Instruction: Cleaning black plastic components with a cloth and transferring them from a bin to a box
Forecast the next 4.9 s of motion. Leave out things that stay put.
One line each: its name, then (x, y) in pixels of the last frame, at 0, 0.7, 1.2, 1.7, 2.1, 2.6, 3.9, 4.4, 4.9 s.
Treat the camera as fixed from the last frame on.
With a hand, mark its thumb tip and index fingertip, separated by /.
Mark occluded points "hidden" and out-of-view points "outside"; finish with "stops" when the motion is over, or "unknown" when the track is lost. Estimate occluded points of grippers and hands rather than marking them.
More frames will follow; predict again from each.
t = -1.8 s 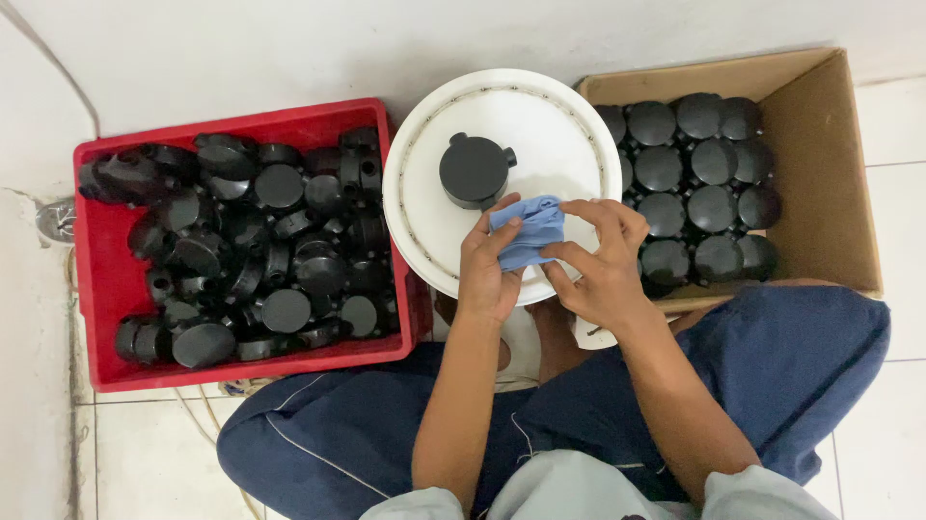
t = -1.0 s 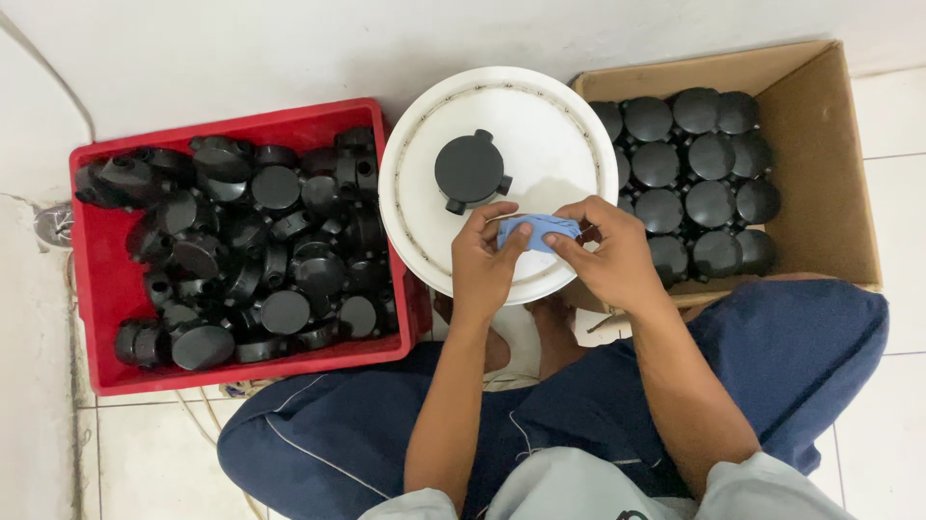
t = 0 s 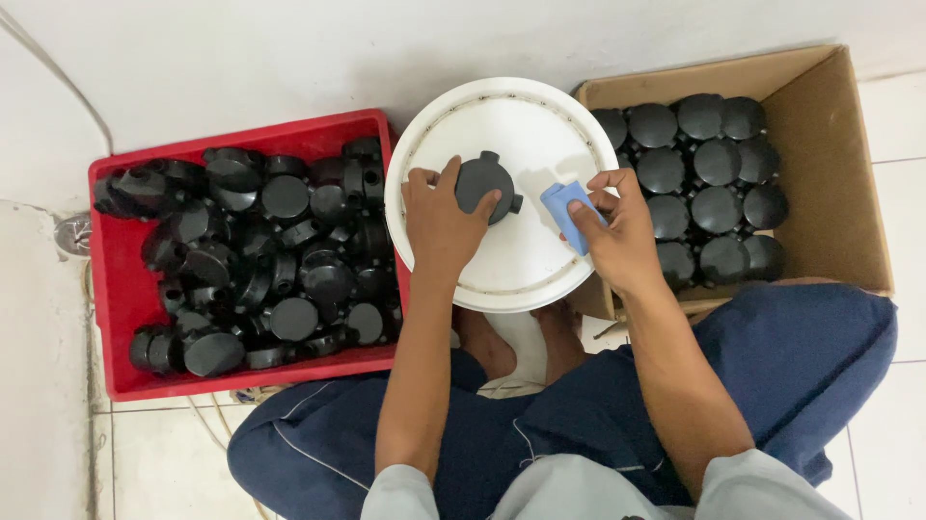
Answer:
blue cloth: (570, 211) (568, 207) (541, 213) (560, 230) (531, 191) (566, 223) (551, 215) (549, 213) (566, 208)
round black plastic component: (485, 189) (512, 213) (500, 223) (504, 221) (505, 231) (498, 219) (494, 214) stops
left hand: (497, 195)/(457, 165) (535, 221)/(508, 191) (523, 230)/(497, 207) (511, 232)/(490, 197) (521, 243)/(501, 213) (508, 235)/(489, 198) (504, 236)/(467, 197) (504, 239)/(473, 207) (504, 234)/(470, 200)
right hand: (569, 206)/(584, 188) (560, 207)/(556, 203) (539, 218)/(528, 216) (553, 229)/(544, 228) (539, 199)/(524, 194) (568, 213)/(561, 198) (547, 203)/(538, 192) (548, 204)/(533, 194) (566, 201)/(555, 180)

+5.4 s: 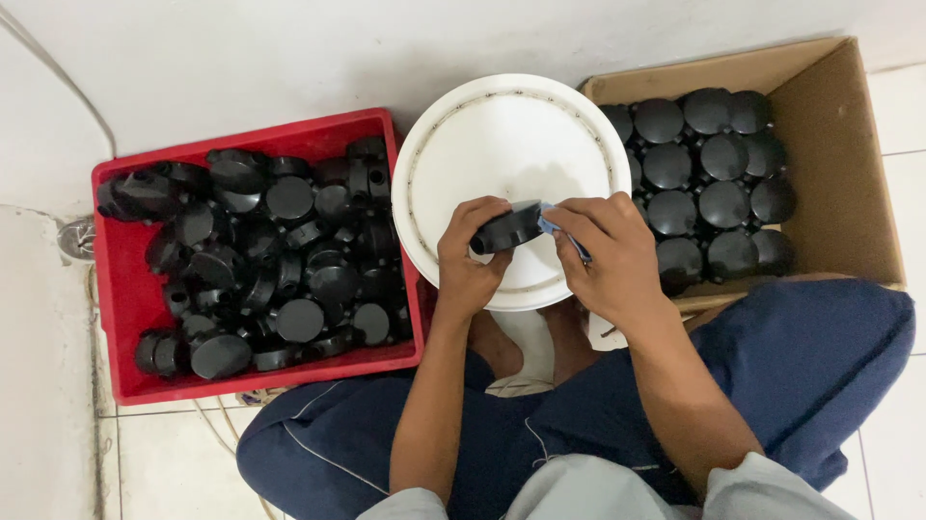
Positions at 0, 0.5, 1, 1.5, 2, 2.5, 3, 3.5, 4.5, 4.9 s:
blue cloth: (558, 231) (587, 233) (533, 241) (590, 214) (564, 213) (545, 233) (553, 232) (544, 205) (548, 197) (532, 222)
round black plastic component: (508, 228) (524, 232) (507, 222) (511, 234) (494, 209) (522, 195) (522, 195) (523, 205) stops
left hand: (514, 238)/(509, 206) (515, 245)/(525, 215) (508, 235)/(501, 202) (515, 237)/(515, 216) (500, 201)/(445, 164) (531, 219)/(535, 226) (530, 209)/(532, 221) (532, 248)/(496, 178) (527, 248)/(469, 174) (524, 248)/(457, 173)
right hand: (560, 225)/(544, 213) (571, 218)/(568, 206) (529, 240)/(521, 233) (577, 212)/(580, 193) (571, 209)/(584, 196) (554, 224)/(561, 203) (546, 227)/(548, 215) (543, 200)/(543, 196) (546, 200)/(544, 193) (530, 230)/(525, 226)

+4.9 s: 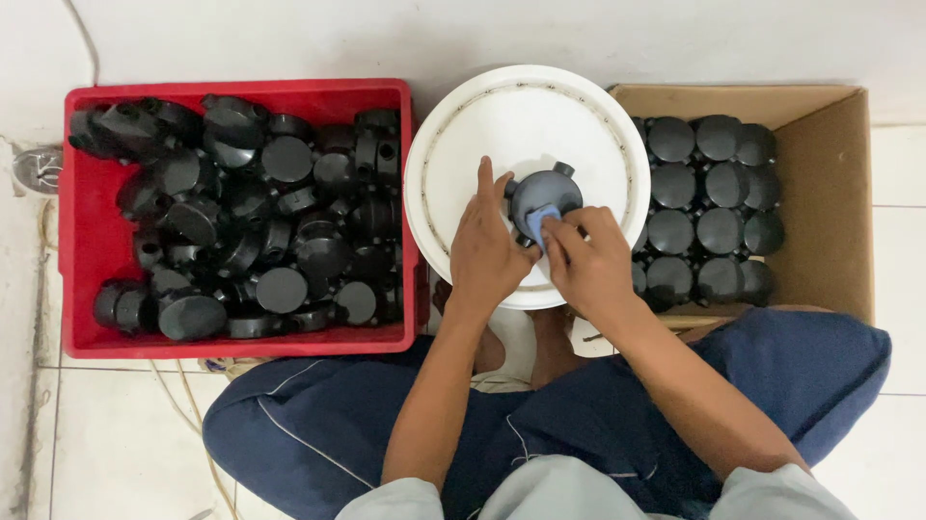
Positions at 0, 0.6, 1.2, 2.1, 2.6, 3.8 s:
blue cloth: (541, 222) (553, 213) (574, 205) (572, 199) (585, 204) (585, 204)
round black plastic component: (546, 205) (546, 204) (493, 177) (518, 205) (708, 220) (802, 236)
left hand: (536, 248)/(483, 162) (539, 248)/(479, 159) (449, 200)/(515, 185) (467, 212)/(536, 207) (645, 227)/(655, 234) (759, 259)/(755, 250)
right hand: (547, 230)/(543, 226) (564, 223)/(558, 213) (586, 208)/(580, 192) (590, 184)/(586, 163) (723, 235)/(751, 174) (806, 249)/(813, 243)

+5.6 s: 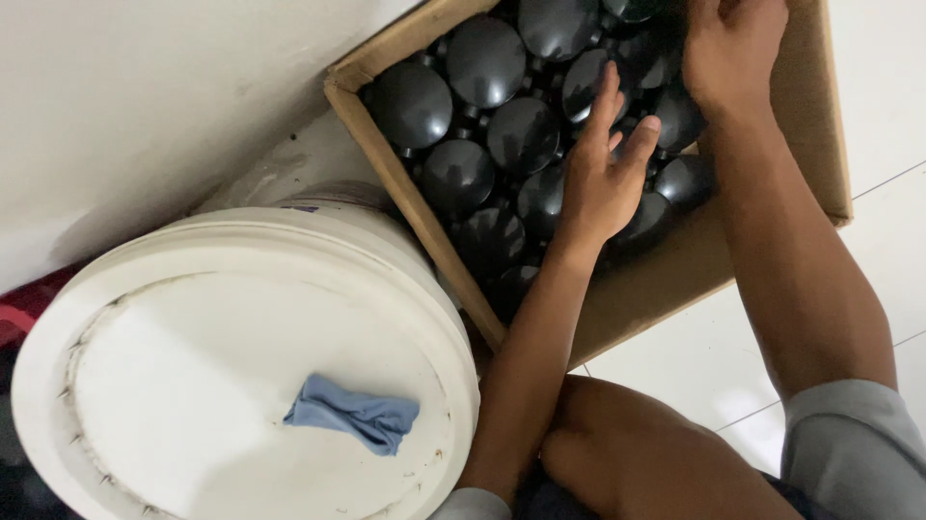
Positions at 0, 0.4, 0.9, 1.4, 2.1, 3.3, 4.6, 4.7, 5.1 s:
blue cloth: (353, 413) (353, 413) (353, 413) (353, 413) (353, 413) (353, 413) outside outside outside
round black plastic component: hidden hidden hidden hidden (153, 455) outside (249, 496) stops
left hand: (651, 125)/(610, 67) (656, 238)/(570, 109) outside outside outside/(102, 514) outside outside outside outside

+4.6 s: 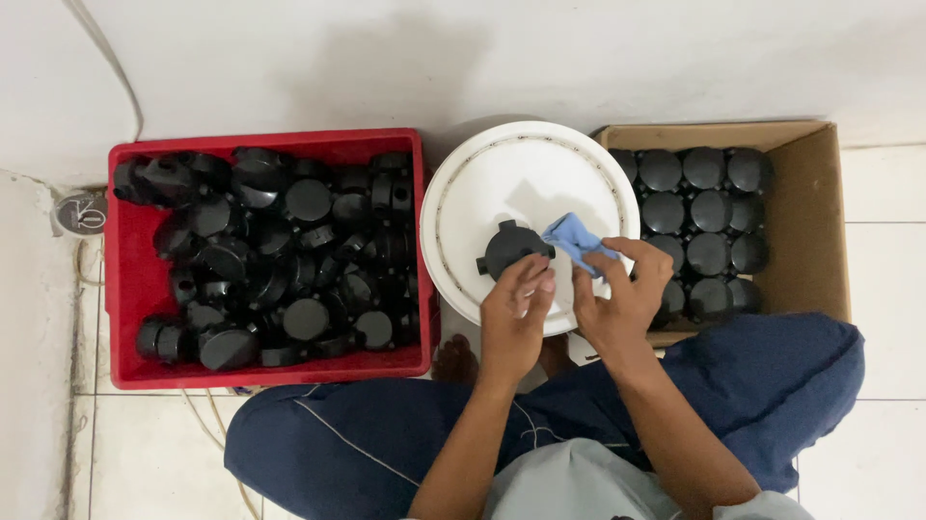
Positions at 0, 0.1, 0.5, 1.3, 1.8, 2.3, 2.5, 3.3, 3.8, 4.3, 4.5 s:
blue cloth: (576, 240) (556, 263) (556, 280) (558, 282) (559, 287) (551, 278) (560, 296) (569, 277) (570, 285) (568, 281) (570, 270)
left hand: (547, 281)/(535, 255) (558, 275)/(552, 254) (530, 269)/(544, 280) (536, 275)/(528, 266) (548, 282)/(557, 276) (544, 284)/(550, 280) (550, 292)/(557, 295) (537, 267)/(529, 257) (543, 278)/(523, 256) (534, 274)/(525, 264) (555, 276)/(544, 262)
right hand: (582, 257)/(584, 262) (562, 280)/(567, 279) (583, 270)/(576, 272) (597, 280)/(599, 285) (566, 274)/(573, 267) (579, 297)/(572, 272) (598, 272)/(574, 246) (594, 268)/(606, 279) (599, 277)/(606, 276) (608, 266)/(618, 255) (594, 269)/(610, 251)

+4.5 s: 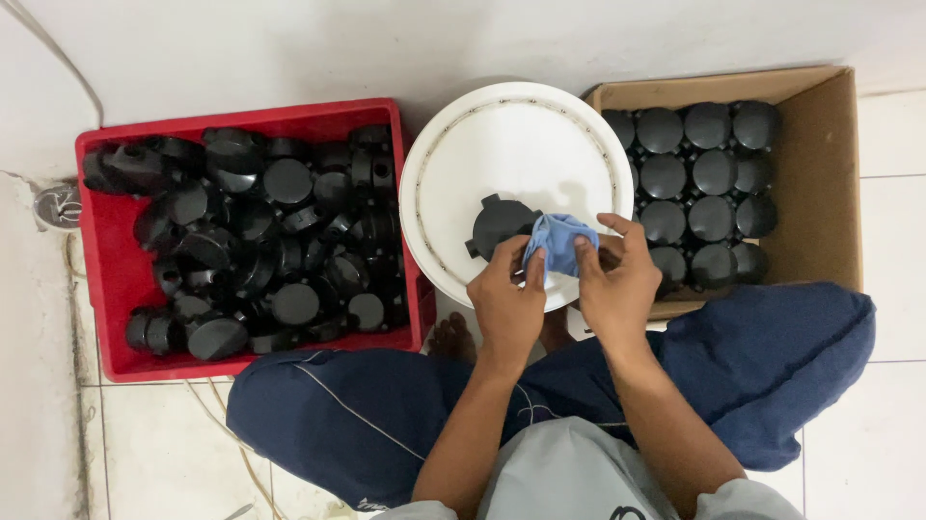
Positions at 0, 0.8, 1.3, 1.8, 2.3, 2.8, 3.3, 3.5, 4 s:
blue cloth: (560, 243) (544, 266) (550, 279) (588, 239) (523, 241) (513, 240) (513, 241) (541, 228) (549, 232)
left hand: (540, 250)/(528, 236) (526, 253)/(522, 254) (528, 248)/(521, 255) (519, 269)/(454, 207) (518, 265)/(474, 197) (516, 260)/(463, 195) (509, 259)/(458, 194) (521, 266)/(463, 189) (523, 260)/(470, 182)
right hand: (584, 241)/(599, 220) (540, 283)/(561, 224) (547, 257)/(538, 272) (586, 238)/(594, 224) (527, 265)/(504, 246) (520, 264)/(494, 248) (514, 265)/(489, 247) (550, 252)/(529, 223) (548, 256)/(529, 230)

